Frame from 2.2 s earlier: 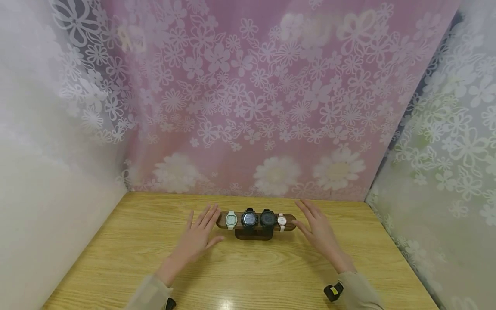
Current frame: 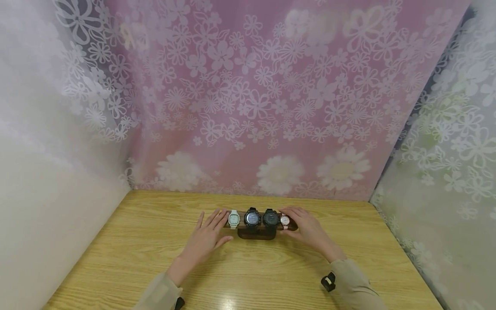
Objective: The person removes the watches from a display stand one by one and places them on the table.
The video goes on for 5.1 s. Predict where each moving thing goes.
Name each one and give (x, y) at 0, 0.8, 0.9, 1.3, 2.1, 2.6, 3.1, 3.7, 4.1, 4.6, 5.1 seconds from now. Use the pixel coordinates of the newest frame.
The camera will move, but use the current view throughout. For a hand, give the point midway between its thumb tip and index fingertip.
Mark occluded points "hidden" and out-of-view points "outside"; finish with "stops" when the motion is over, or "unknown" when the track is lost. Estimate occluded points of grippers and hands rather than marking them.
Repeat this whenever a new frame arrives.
small pink watch: (285, 220) (292, 221) (294, 221) (298, 221) (315, 219) (324, 222) (328, 223) (326, 226) (323, 229) (321, 231) (322, 233)
right hand: (285, 221) (292, 220) (293, 220) (298, 220) (315, 219) (324, 221) (329, 223) (327, 225) (323, 228) (322, 230) (322, 232)

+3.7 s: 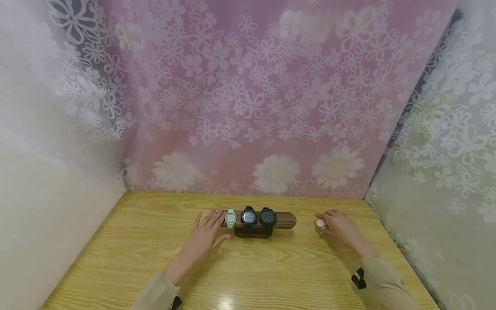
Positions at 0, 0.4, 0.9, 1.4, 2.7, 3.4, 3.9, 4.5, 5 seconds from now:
right hand: (323, 223) (319, 225) (317, 228) (317, 229) (306, 216) (280, 213) (270, 217) stops

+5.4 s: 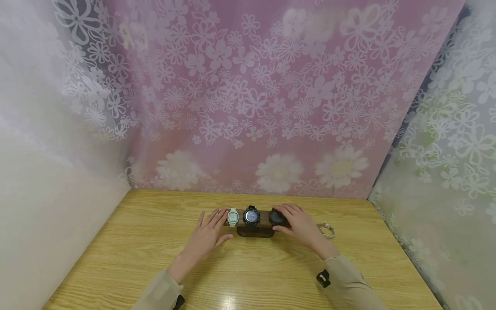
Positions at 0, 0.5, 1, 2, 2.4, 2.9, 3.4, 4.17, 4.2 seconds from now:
black watch with dark face: (277, 217) (282, 218) (290, 218) (307, 218) (316, 217) (325, 218) (336, 217) (350, 219) (350, 219)
right hand: (278, 217) (284, 217) (290, 218) (308, 217) (317, 216) (326, 217) (338, 217) (349, 219) (350, 219)

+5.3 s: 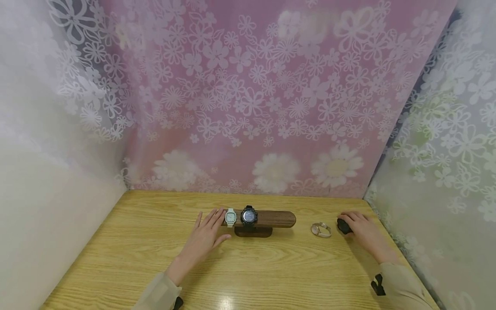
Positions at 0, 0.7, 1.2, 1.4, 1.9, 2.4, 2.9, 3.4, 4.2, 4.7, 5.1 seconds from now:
right hand: (346, 225) (343, 228) (345, 226) (348, 226) (347, 222) (328, 215) (304, 217) (286, 223) (281, 226) stops

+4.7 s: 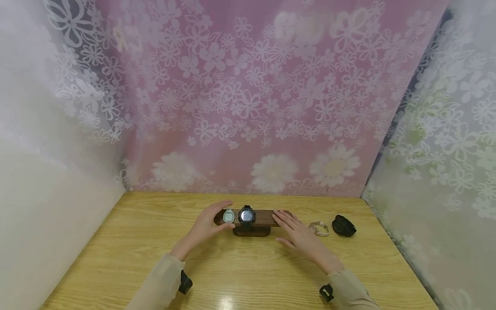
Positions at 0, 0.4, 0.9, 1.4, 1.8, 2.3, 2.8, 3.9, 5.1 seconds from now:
pale mint digital watch: (229, 217) (229, 217) (227, 217) (221, 217) (212, 215) (195, 213) (180, 215) (170, 227) (172, 230)
left hand: (239, 214) (239, 217) (238, 217) (232, 217) (223, 215) (206, 214) (190, 214) (179, 227) (182, 230)

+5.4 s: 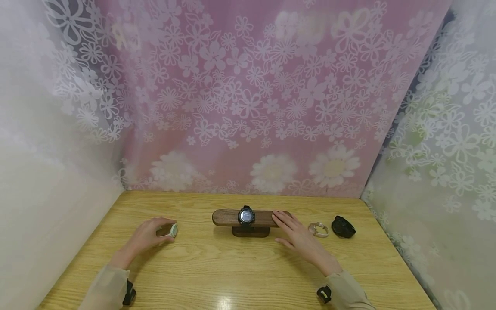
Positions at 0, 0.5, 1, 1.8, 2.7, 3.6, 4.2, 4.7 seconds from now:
black watch with shiny face: (246, 216) (246, 216) (246, 216) (246, 216) (246, 216) (245, 216) (237, 215) (231, 215)
left hand: (181, 230) (181, 224) (190, 215) (229, 209) (255, 216) (255, 217) (247, 217) (241, 216)

